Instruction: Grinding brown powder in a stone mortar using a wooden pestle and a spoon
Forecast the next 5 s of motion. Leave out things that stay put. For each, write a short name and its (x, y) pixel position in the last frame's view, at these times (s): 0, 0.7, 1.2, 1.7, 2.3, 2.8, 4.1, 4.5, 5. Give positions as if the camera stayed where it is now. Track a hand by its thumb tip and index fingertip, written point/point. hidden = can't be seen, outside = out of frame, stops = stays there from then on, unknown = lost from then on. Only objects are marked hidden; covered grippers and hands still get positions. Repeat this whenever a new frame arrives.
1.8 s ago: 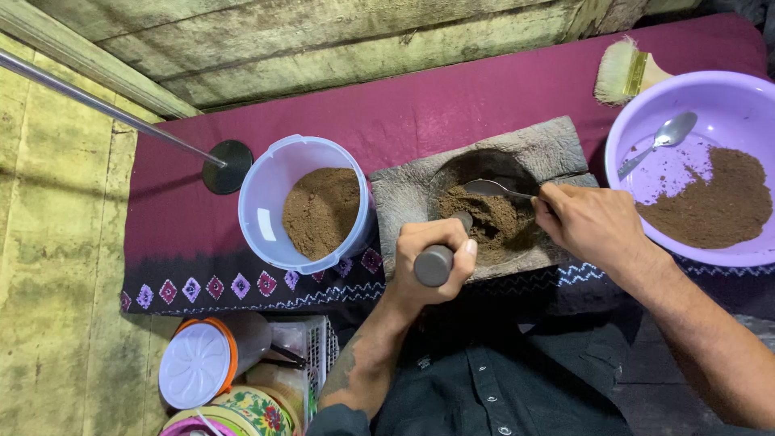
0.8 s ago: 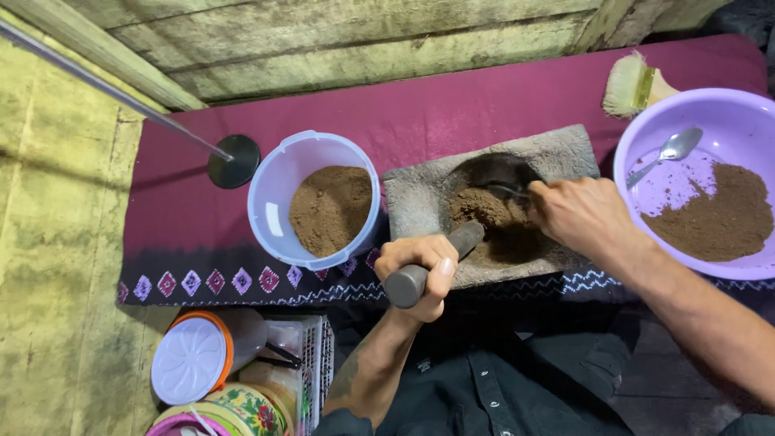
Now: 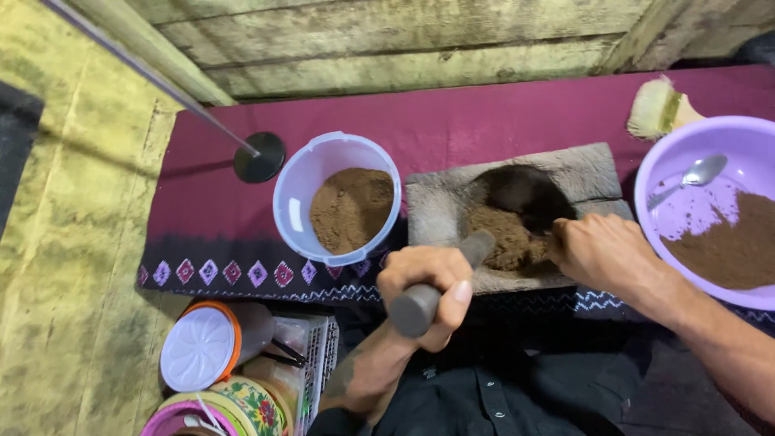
dark wooden pestle: (451, 274) (462, 267) (482, 249) (487, 263) (464, 276) (464, 260) (446, 277) stops
metal spoon: (549, 236) (562, 215) (556, 214) (552, 211) (566, 208) (544, 201) (532, 219) (537, 248) (538, 202)
left hand: (466, 281)/(450, 304) (476, 270)/(457, 294) (510, 239)/(494, 265) (508, 256)/(494, 280) (496, 291)/(477, 316) (482, 263)/(467, 289) (458, 300)/(449, 318) (444, 290)/(433, 312) (449, 291)/(437, 313)
right hand: (554, 240)/(573, 246) (580, 226)/(602, 226) (568, 227)/(593, 227) (567, 223)/(592, 223) (583, 219)/(609, 223) (562, 201)/(574, 208) (544, 229)/(555, 223) (563, 265)/(575, 251) (572, 216)/(571, 207)

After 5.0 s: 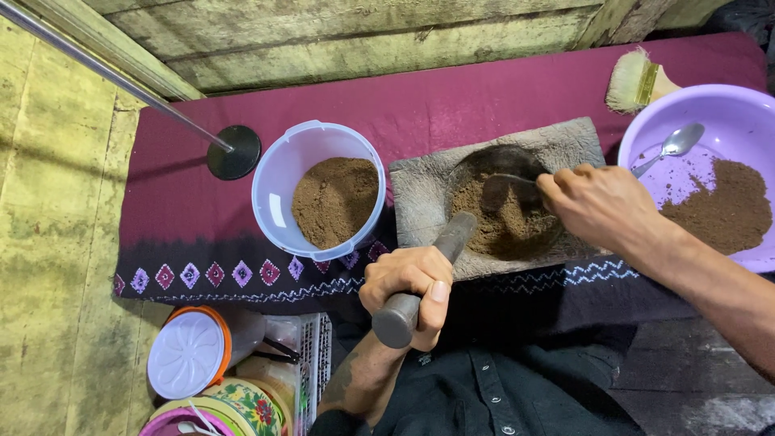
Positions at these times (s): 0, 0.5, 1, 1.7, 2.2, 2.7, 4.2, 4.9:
dark wooden pestle: (435, 266) (443, 269) (459, 256) (472, 257) (504, 246) (518, 253) (474, 233) (473, 256)
metal spoon: (524, 182) (537, 214) (544, 198) (544, 195) (542, 191) (543, 188) (548, 182) (536, 202)
left hand: (443, 279)/(432, 302) (459, 285)/(448, 305) (482, 267)/(462, 290) (494, 262)/(469, 289) (539, 239)/(514, 265) (552, 264)/(529, 284) (506, 222)/(487, 249) (497, 267)/(477, 289)
right hand: (559, 194)/(557, 184) (560, 224)/(565, 209) (568, 205)/(588, 205) (566, 204)/(586, 204) (561, 199)/(584, 200) (562, 202)/(585, 201) (567, 198)/(587, 194) (546, 214)/(566, 212)

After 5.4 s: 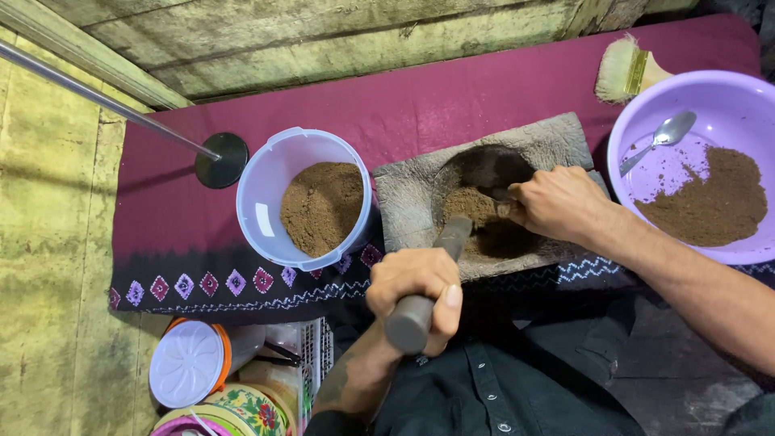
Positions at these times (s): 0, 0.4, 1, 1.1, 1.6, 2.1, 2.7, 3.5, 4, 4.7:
dark wooden pestle: (438, 269) (455, 261) (424, 270) (426, 278) (456, 250) (424, 271) (424, 272) (423, 275) stops
metal spoon: (509, 197) (526, 205) (508, 223) (509, 221) (530, 195) (527, 188) (513, 194) (506, 180) (512, 202) (503, 226)
left hand: (463, 281)/(444, 314) (487, 264)/(467, 283) (437, 286)/(430, 309) (441, 300)/(434, 320) (485, 245)/(472, 268) (442, 284)/(432, 313) (435, 297)/(428, 316) (437, 303)/(432, 323) (444, 304)/(431, 325) (437, 307)/(430, 323)
right hand: (514, 211)/(530, 204) (551, 221)/(561, 209) (531, 226)/(526, 221) (536, 227)/(526, 215) (541, 207)/(553, 206) (548, 201)/(564, 209) (527, 193)/(534, 190) (523, 181)/(523, 165) (526, 199)/(533, 200) (519, 230)/(526, 223)

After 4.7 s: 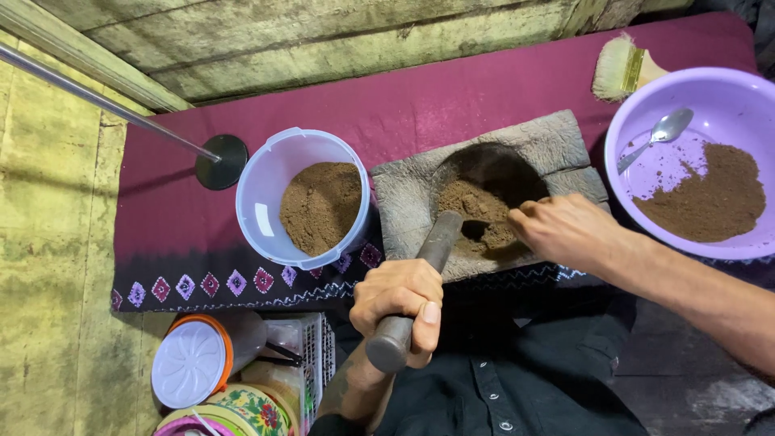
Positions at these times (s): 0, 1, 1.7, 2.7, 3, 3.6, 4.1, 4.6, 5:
dark wooden pestle: (425, 274) (422, 267) (459, 250) (451, 272) (473, 246) (438, 262) (437, 268) (439, 230) (426, 272)
metal spoon: (503, 224) (501, 197) (524, 193) (522, 186) stops
left hand: (435, 302)/(428, 318) (430, 291)/(420, 312) (486, 257)/(469, 282) (465, 289)/(454, 313) (493, 250)/(476, 273) (445, 296)/(428, 313) (447, 286)/(435, 311) (448, 233)/(437, 254) (425, 288)/(411, 315)
right hand: (518, 228)/(525, 221) (520, 198)/(540, 208) (538, 202)/(543, 199) (541, 194)/(564, 206) (544, 193)/(568, 210) (542, 191)/(566, 207) stops

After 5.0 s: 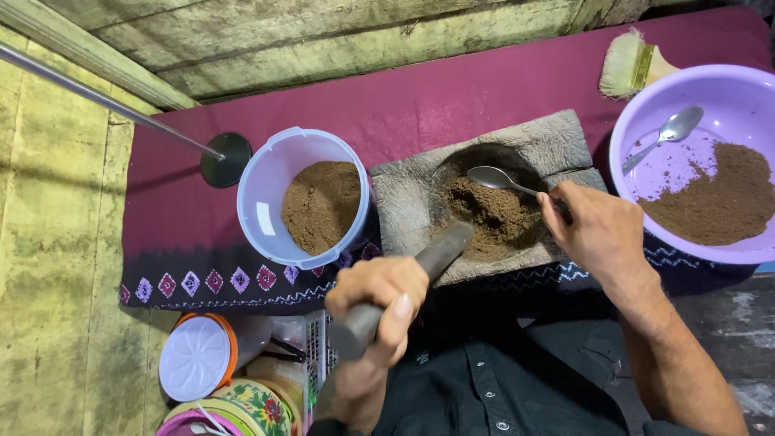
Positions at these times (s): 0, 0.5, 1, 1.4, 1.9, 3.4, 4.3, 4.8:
dark wooden pestle: (414, 277) (439, 250) (422, 279) (434, 244) (423, 280) (424, 273) (431, 278) (432, 264)
metal spoon: (519, 187) (540, 179) (522, 204) (532, 201) (513, 206) (500, 208) (512, 203) (525, 204)
left hand: (412, 294)/(399, 320) (444, 251)/(433, 275) (434, 311)/(418, 331) (438, 241)/(426, 266) (433, 304)/(422, 316) (435, 292)/(427, 317) (449, 304)/(439, 326) (444, 271)/(432, 297)
right hand: (544, 193)/(563, 207) (557, 188)/(576, 205) (548, 215)/(562, 220) (554, 209)/(564, 214) (531, 215)/(553, 220) (540, 206)/(522, 199) (532, 220)/(545, 212) (555, 206)/(554, 202)

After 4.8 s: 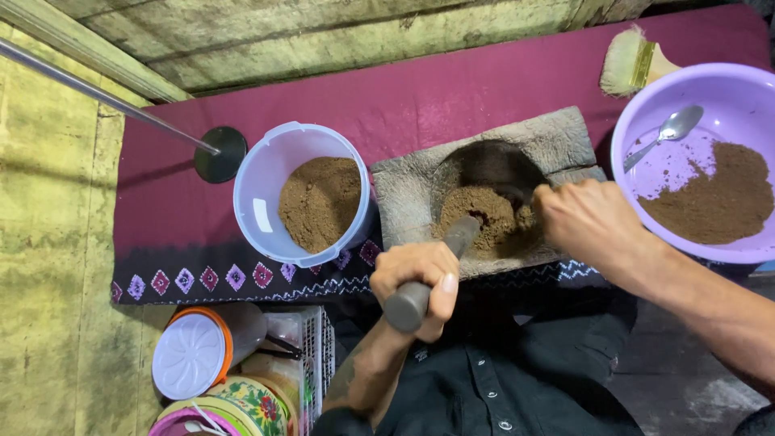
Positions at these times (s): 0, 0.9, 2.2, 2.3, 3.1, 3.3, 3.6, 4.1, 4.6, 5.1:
dark wooden pestle: (440, 264) (445, 256) (445, 264) (453, 268) (431, 278) (432, 288) (461, 248) (453, 277) (455, 268) (474, 249)
metal spoon: (528, 203) (530, 193) (531, 190) (530, 190) (500, 214) (520, 196) (534, 196) (534, 186) (534, 186) (547, 184)
left hand: (453, 271)/(440, 297) (462, 276)/(448, 290) (450, 278)/(437, 305) (467, 289)/(450, 316) (442, 306)/(429, 325) (460, 339)/(439, 361) (491, 244)/(472, 268) (469, 303)/(457, 326) (483, 266)/(463, 294) (513, 255)/(488, 274)
right hand: (558, 205)/(556, 202) (557, 203)/(586, 215) (557, 193)/(583, 214) (558, 194)/(583, 214) (532, 210)/(516, 201) (542, 208)/(558, 202) (555, 201)/(585, 214) (557, 192)/(589, 208) (557, 193)/(589, 206) (565, 192)/(592, 206)

